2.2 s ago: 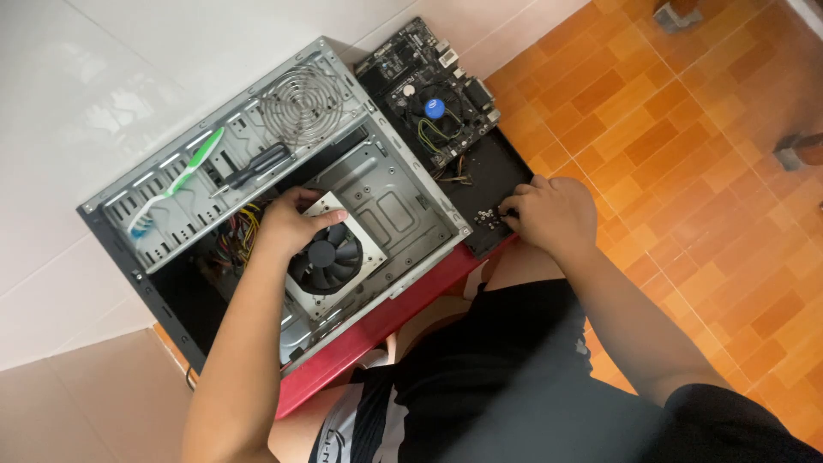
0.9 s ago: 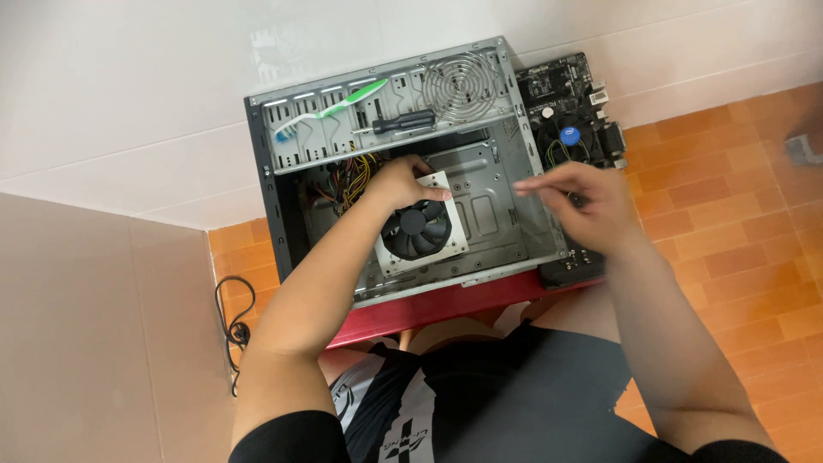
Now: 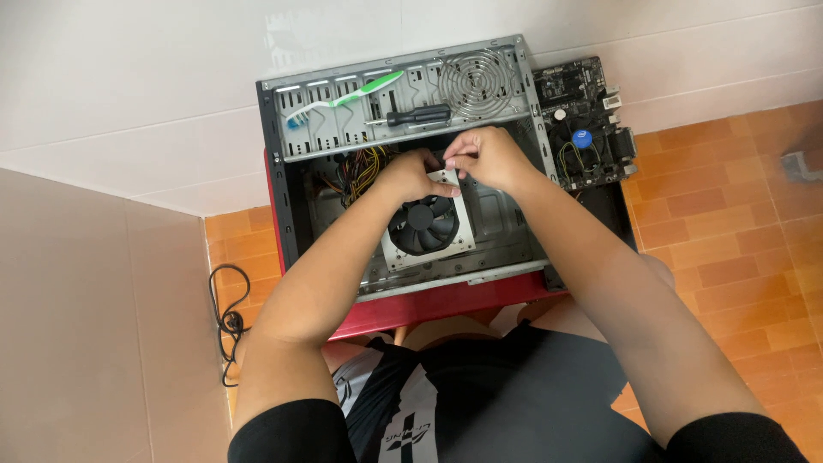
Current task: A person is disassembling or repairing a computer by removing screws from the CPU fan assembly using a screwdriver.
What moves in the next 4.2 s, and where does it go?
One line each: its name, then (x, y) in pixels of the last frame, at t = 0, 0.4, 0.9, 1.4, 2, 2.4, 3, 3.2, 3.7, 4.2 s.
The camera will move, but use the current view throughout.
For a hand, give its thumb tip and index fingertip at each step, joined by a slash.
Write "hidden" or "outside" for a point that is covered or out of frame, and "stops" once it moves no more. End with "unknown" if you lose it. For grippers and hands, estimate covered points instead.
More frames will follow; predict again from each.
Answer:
right hand: (451, 165)/(447, 159) (454, 163)/(447, 158) (455, 166)/(451, 160) (453, 159)/(449, 158) (452, 159)/(448, 161) (450, 166)/(448, 164) (451, 168)/(436, 155) (450, 169)/(428, 150) (450, 174)/(423, 145) (444, 174)/(436, 161)

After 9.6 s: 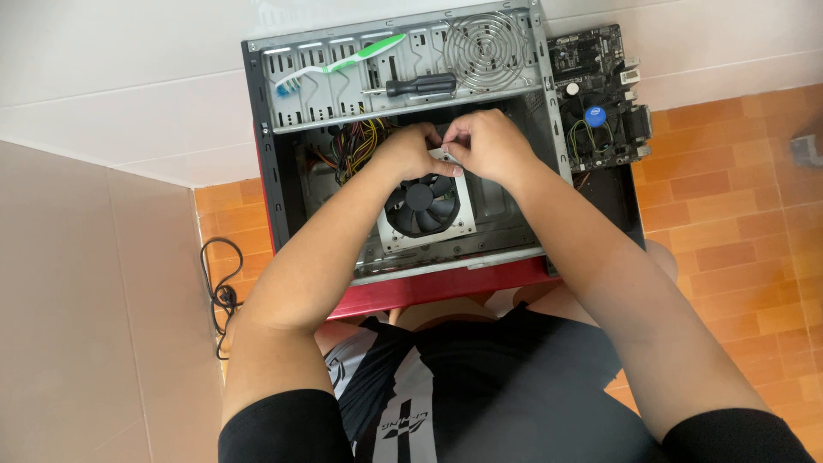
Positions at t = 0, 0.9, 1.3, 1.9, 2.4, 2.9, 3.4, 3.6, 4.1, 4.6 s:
black-handled screwdriver: (417, 86) (417, 86) (417, 86) (419, 88) (470, 66) (457, 120) (450, 123) stops
right hand: (451, 151)/(450, 146) (450, 149)/(448, 147) (442, 157)/(439, 158) (430, 101)/(432, 80) (472, 67)/(482, 48) (445, 123)/(443, 115) (437, 131)/(437, 121) (433, 131)/(435, 122) (441, 122)/(434, 116) (435, 131)/(434, 116)

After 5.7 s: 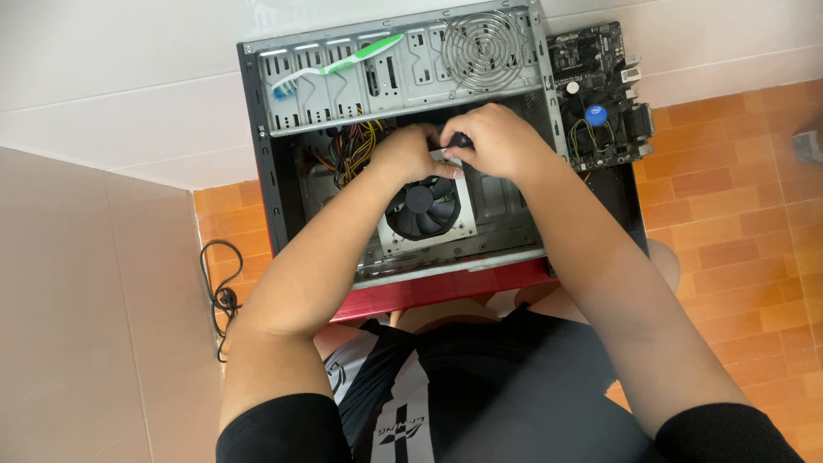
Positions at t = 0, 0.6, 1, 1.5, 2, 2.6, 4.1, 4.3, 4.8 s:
black-handled screwdriver: (459, 140) (461, 143) (462, 142) (462, 139) (463, 137) (464, 136) (470, 122) (467, 124) (460, 127)
right hand: (455, 153)/(451, 147) (457, 153)/(453, 152) (459, 152)/(456, 148) (455, 148)/(456, 145) (454, 148)/(450, 144) (455, 146)/(451, 143) (473, 106)/(465, 115) (469, 112)/(461, 119) (464, 115)/(454, 121)

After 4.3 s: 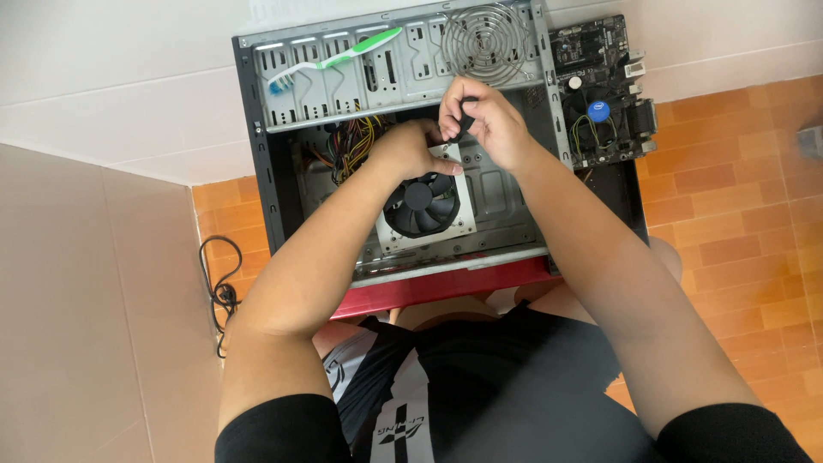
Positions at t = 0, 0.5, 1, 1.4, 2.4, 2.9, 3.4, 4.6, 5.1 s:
black-handled screwdriver: (465, 121) (459, 123) (457, 123) (452, 124) (449, 125) (459, 128) (443, 130) (453, 133) (446, 130)
right hand: (468, 109)/(460, 115) (463, 111)/(453, 118) (460, 109)/(452, 117) (459, 115)/(441, 119) (439, 120)/(433, 130) (435, 132)/(429, 129) (428, 139)/(431, 127) (417, 127)/(421, 140) (441, 111)/(435, 131)

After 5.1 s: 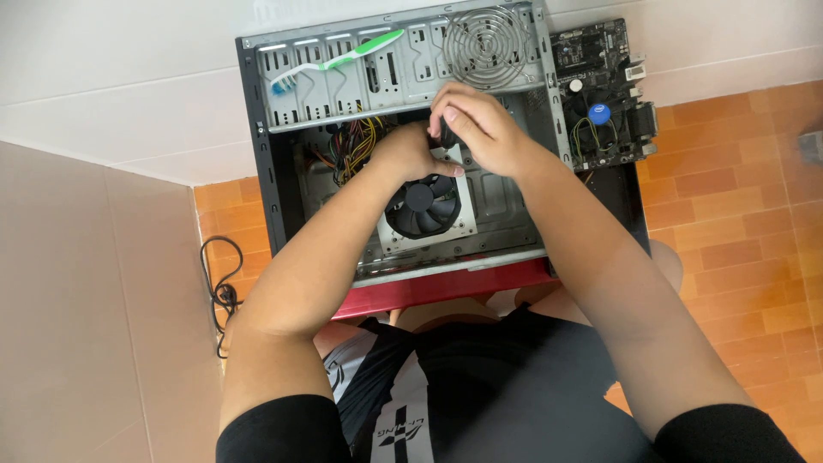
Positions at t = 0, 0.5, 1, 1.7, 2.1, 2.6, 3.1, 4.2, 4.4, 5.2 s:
right hand: (443, 112)/(436, 132) (433, 120)/(459, 122) (442, 107)/(419, 130) (429, 142)/(451, 130) (426, 123)/(424, 123) (445, 112)/(427, 131) (428, 147)/(446, 128) (435, 135)/(433, 126) (429, 135)/(452, 130) (447, 112)/(430, 127)

